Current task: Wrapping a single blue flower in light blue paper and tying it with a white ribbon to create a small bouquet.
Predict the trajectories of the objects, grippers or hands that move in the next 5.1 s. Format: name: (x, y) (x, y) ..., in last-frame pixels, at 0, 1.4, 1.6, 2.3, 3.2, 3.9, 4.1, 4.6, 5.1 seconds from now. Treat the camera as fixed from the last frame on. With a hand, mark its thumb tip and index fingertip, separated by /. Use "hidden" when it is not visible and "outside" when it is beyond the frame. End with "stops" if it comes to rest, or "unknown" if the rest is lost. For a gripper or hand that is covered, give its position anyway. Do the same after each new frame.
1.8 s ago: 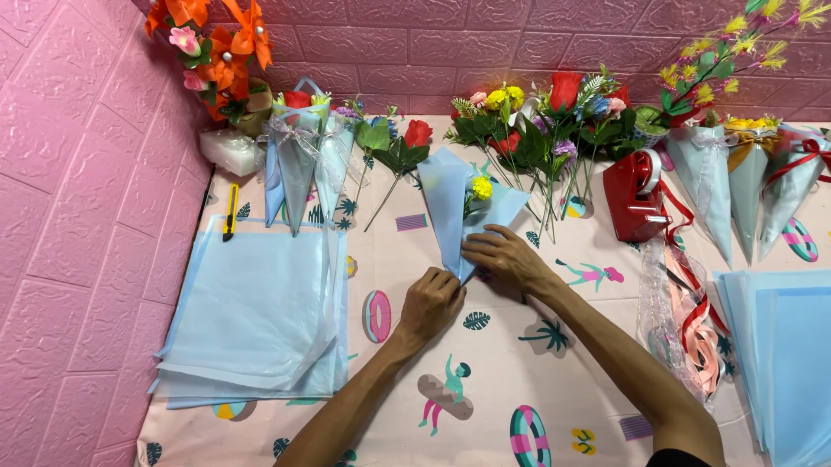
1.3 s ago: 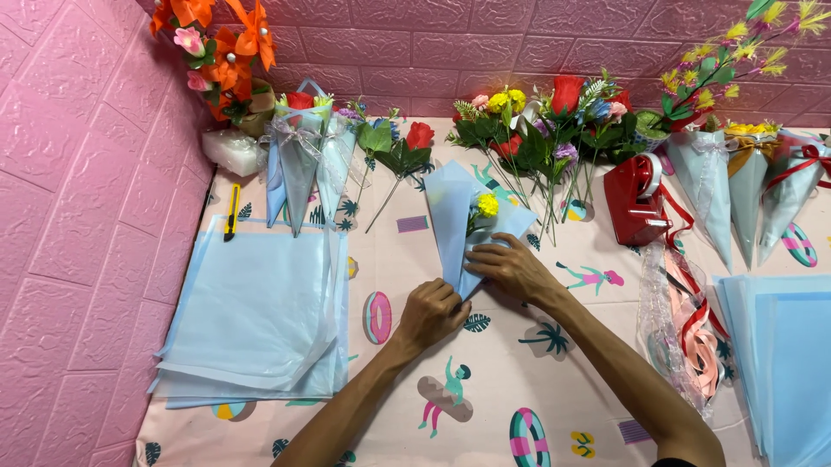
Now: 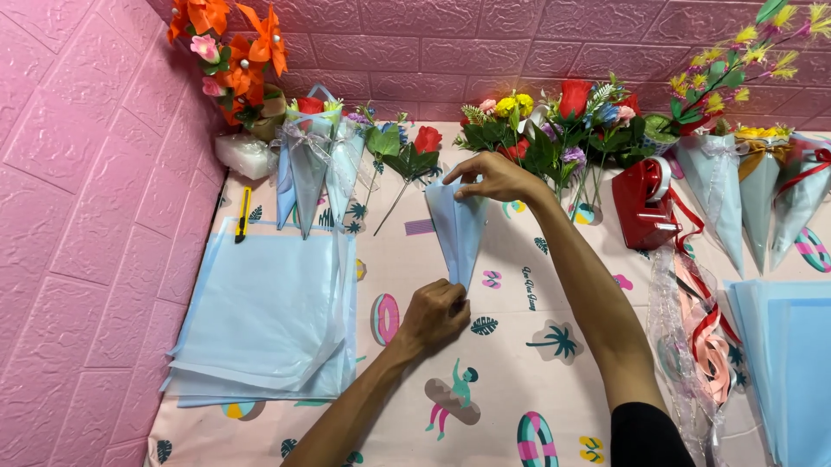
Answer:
light blue paper cone with yellow flower: (458, 230) (470, 238) (481, 248) stops
left hand: (470, 301)/(460, 309) (472, 308)/(457, 310) (470, 291)/(454, 287) (467, 316)/(463, 289) (462, 315)/(470, 306) (458, 318)/(465, 311) (459, 321)/(466, 314) (468, 315)/(467, 311) (469, 316)/(461, 295)
right hand: (454, 195)/(441, 184) (483, 214)/(482, 213) (495, 217)/(497, 218) (501, 205)/(503, 206) (494, 209)/(489, 182) (488, 214)/(489, 215) (484, 213)/(486, 210) (471, 212)/(486, 210) (492, 220)/(492, 199)

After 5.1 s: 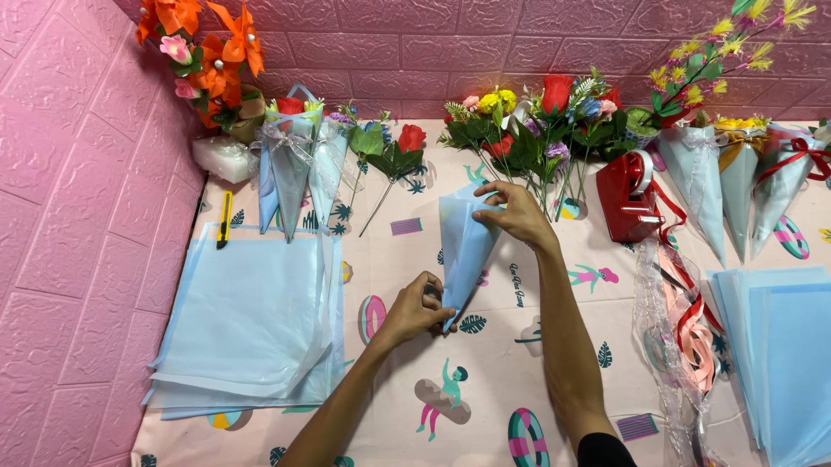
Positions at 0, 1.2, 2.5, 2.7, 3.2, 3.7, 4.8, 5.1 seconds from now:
light blue paper cone with yellow flower: (465, 246) (463, 249) (468, 251) (467, 251) (468, 254) (464, 263) (448, 294) (448, 290)
left hand: (456, 316)/(448, 296) (453, 330)/(447, 317) (474, 327)/(470, 323) (467, 328)/(463, 324) (468, 335)/(468, 324) (457, 300)/(439, 286) (445, 262)/(445, 244) (443, 258)/(444, 238)
right hand: (476, 218)/(475, 197) (474, 221)/(472, 218) (462, 214)/(471, 195) (454, 218)/(461, 214) (474, 226)/(475, 210) (463, 235)/(466, 229) (449, 264)/(451, 256) (450, 260)/(453, 259)

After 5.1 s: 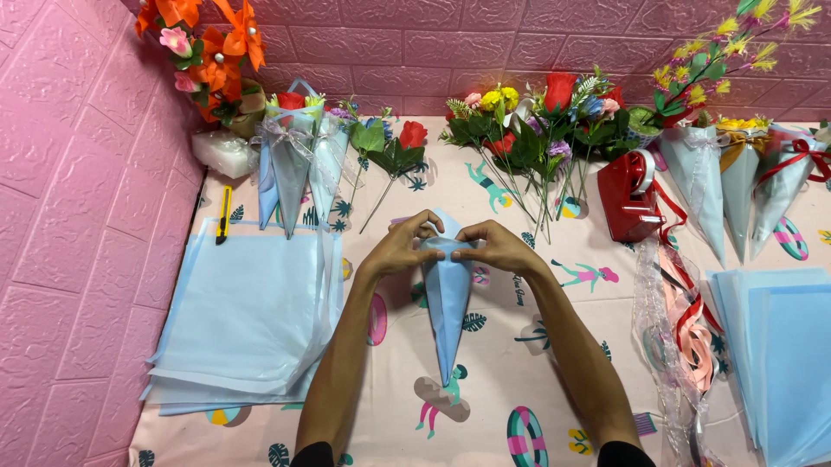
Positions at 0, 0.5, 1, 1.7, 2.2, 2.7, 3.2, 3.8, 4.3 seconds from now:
light blue paper cone with yellow flower: (447, 288) (443, 288) (448, 287) (450, 292) (450, 281) (448, 287) (456, 296) (458, 252) (458, 248)
left hand: (443, 256)/(443, 235) (440, 251)/(440, 232) (439, 248)/(441, 230) (433, 228)/(434, 223) (440, 240)/(438, 219) (441, 256)/(432, 242) (441, 269)/(438, 258) (432, 249)/(429, 241) (435, 246)/(426, 243)
right hand: (449, 258)/(452, 256) (449, 254)/(450, 254) (451, 251)/(452, 254) (455, 256)/(455, 257) (458, 245)/(461, 246) (450, 254)/(452, 253) (447, 263)/(448, 262) (487, 211)/(494, 190) (665, 210)/(661, 213)

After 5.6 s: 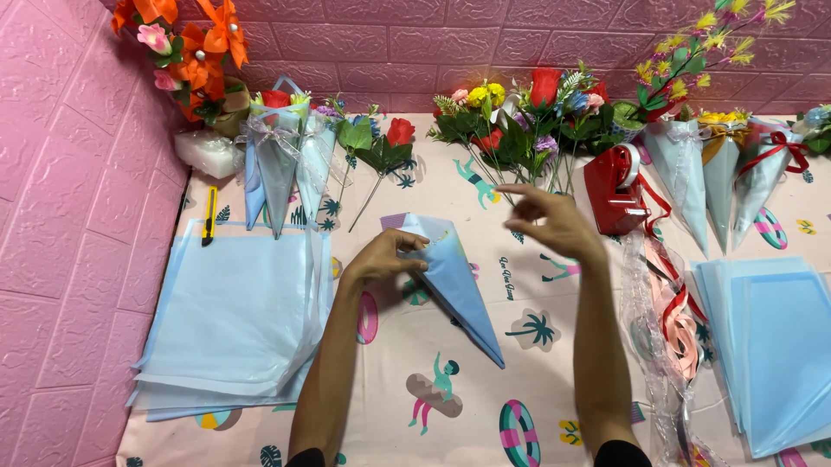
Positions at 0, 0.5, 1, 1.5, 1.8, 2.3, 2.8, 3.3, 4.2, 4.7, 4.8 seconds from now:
light blue paper cone with yellow flower: (452, 279) (462, 295) (465, 285) (457, 288) (463, 282) (466, 265) (456, 263) (453, 266) (451, 268) (457, 271) (457, 271)
left hand: (427, 269)/(431, 261) (437, 270)/(437, 247) (440, 258)/(436, 223) (429, 238)/(425, 213) (425, 237)/(427, 215) (431, 223)/(432, 216) (425, 217)/(425, 214) (444, 227)/(435, 222) (443, 232)/(433, 226) (437, 229)/(434, 226) (436, 231)/(419, 215)
right hand: (504, 225)/(497, 189) (442, 264)/(421, 221) (449, 258)/(435, 213) (441, 262)/(425, 220) (448, 255)/(440, 227) (468, 225)/(467, 220) (456, 221)/(459, 220) (449, 222)/(453, 222) (445, 228)/(451, 229) (449, 234)/(455, 233) (447, 235)/(454, 234)

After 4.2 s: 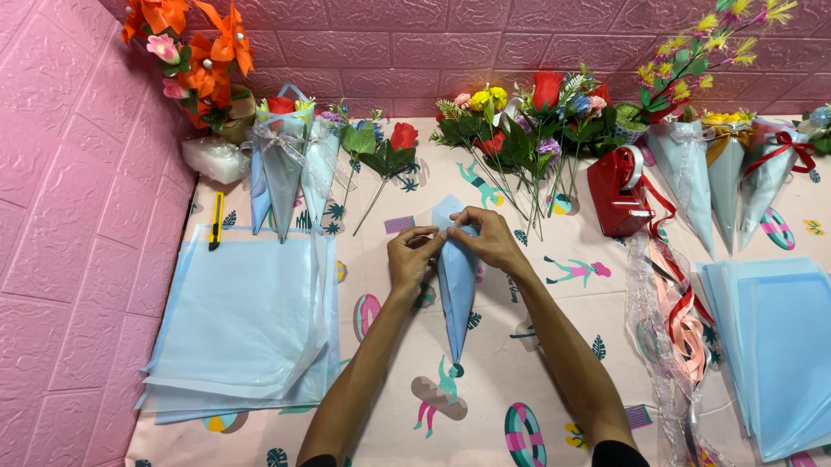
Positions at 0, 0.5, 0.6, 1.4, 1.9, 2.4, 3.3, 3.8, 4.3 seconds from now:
light blue paper cone with yellow flower: (456, 271) (461, 274) (462, 274) (470, 253) (465, 247) (467, 240) (456, 211) (472, 216) (472, 214)
left hand: (447, 235)/(437, 230) (442, 232)/(438, 230) (441, 234)/(423, 219) (458, 310)/(454, 303) (461, 315)/(462, 306) (457, 312)/(460, 302) (464, 300)/(458, 286) (464, 311)/(457, 299) (462, 312)/(464, 295)
right hand: (449, 231)/(455, 232) (453, 237)/(459, 236) (451, 238)/(458, 238) (467, 209)/(472, 208) (468, 200)/(470, 202) (481, 195)/(481, 204) (457, 255)/(509, 202) (494, 197)/(500, 189) (489, 190)/(495, 191)

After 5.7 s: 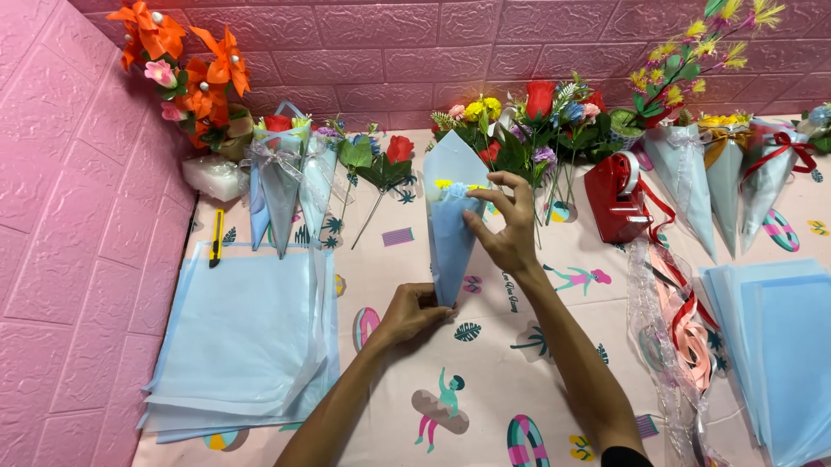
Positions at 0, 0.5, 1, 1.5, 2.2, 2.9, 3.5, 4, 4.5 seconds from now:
light blue paper cone with yellow flower: (453, 226) (444, 248) stops
left hand: (457, 314)/(454, 308) (441, 339)/(434, 337) (445, 302)/(421, 278) (453, 320)/(419, 255) (443, 312)/(424, 261) (449, 311)/(418, 253) (446, 316)/(453, 286) (404, 265)/(404, 251) (400, 275)/(406, 268)
right hand: (466, 209)/(470, 192) (458, 213)/(463, 214) (438, 224)/(448, 190) (423, 257)/(433, 206) (430, 282)/(436, 225) (431, 269)/(427, 236) (448, 256)/(436, 236) (470, 242)/(470, 213) (471, 244)/(468, 220)

